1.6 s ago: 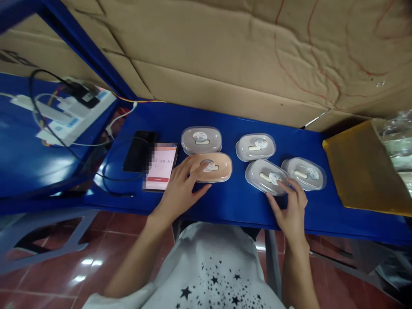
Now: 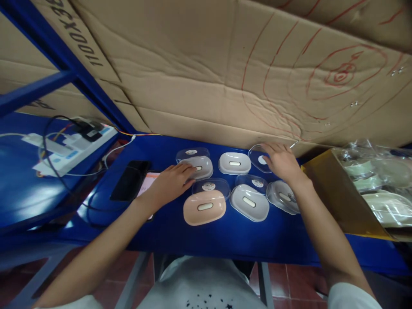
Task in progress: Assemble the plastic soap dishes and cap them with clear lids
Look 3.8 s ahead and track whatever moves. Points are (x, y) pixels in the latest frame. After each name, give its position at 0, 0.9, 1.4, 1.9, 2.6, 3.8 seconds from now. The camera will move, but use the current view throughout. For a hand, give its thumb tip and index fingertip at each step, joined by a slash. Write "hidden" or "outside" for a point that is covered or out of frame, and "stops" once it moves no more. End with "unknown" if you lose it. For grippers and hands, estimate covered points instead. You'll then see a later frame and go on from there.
clear lid with sticker: (263, 159) (275, 160) stops
peach slotted soap dish insert: (205, 208) (205, 208) (208, 207) (208, 207) (224, 183) (227, 187)
grey slotted soap dish insert: (198, 168) (207, 165) (199, 165) stops
grey slotted soap dish insert: (234, 163) (244, 160) (249, 155) stops
grey slotted soap dish insert: (249, 203) (249, 203) (248, 201) (246, 201) (259, 174) (259, 175)
left hand: (193, 180)/(199, 172) (203, 168)/(204, 165) (200, 205)/(205, 201) (204, 226)/(211, 215) (221, 197)/(227, 191) (218, 229)/(220, 220)
right hand: (262, 157)/(256, 147) (248, 164)/(244, 159) (249, 215)/(245, 201) (250, 218)/(246, 204) (270, 185)/(265, 177) (295, 209)/(289, 198)

